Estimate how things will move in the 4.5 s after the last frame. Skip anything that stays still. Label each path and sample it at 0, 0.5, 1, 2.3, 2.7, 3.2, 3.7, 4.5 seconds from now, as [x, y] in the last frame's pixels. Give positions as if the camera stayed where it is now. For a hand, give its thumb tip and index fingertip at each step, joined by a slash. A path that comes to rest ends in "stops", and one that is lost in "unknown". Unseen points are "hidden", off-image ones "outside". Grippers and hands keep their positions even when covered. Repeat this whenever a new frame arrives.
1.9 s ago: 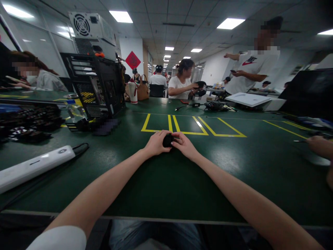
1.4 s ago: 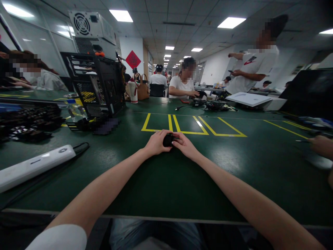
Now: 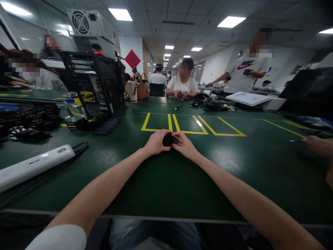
black computer mouse: [167, 140] [164, 138] [165, 142] [60, 182] [61, 181] [150, 142] [168, 137] [166, 139]
black computer mouse: [175, 140] [176, 144] [176, 146] [215, 196] [215, 197] [172, 146] hidden hidden
left hand: [171, 147]/[173, 133] [169, 144]/[166, 134] [170, 150]/[168, 136] [73, 182]/[75, 169] [72, 182]/[73, 170] [154, 148]/[154, 139] [174, 143]/[172, 129] [170, 146]/[172, 130]
right hand: [174, 145]/[173, 137] [174, 149]/[173, 137] [174, 152]/[173, 140] [203, 194]/[202, 184] [204, 194]/[201, 186] [168, 149]/[167, 147] [170, 134]/[171, 132] [171, 139]/[171, 135]

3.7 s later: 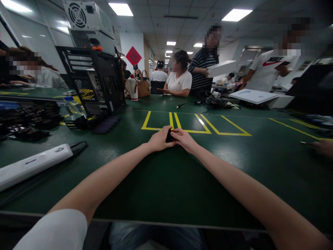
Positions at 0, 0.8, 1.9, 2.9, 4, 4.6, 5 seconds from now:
right hand: [172, 133]/[172, 132] [172, 138]/[172, 134] stops

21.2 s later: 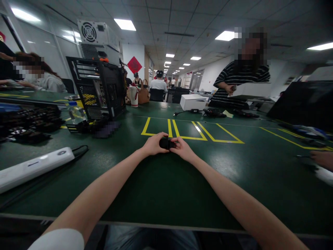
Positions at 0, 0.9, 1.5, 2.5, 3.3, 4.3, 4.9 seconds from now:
black computer mouse: [164, 143] [164, 156] [132, 216] hidden [167, 142] stops
black computer mouse: [173, 144] [176, 158] [151, 216] [220, 198] hidden hidden hidden
left hand: [168, 151]/[169, 137] [169, 165]/[168, 149] [133, 231]/[149, 194] unknown
right hand: [171, 149]/[172, 142] [175, 164]/[174, 152] [133, 236]/[145, 196] [210, 193]/[209, 186] [169, 137]/[168, 137] [170, 147]/[169, 140] [170, 145]/[169, 140]

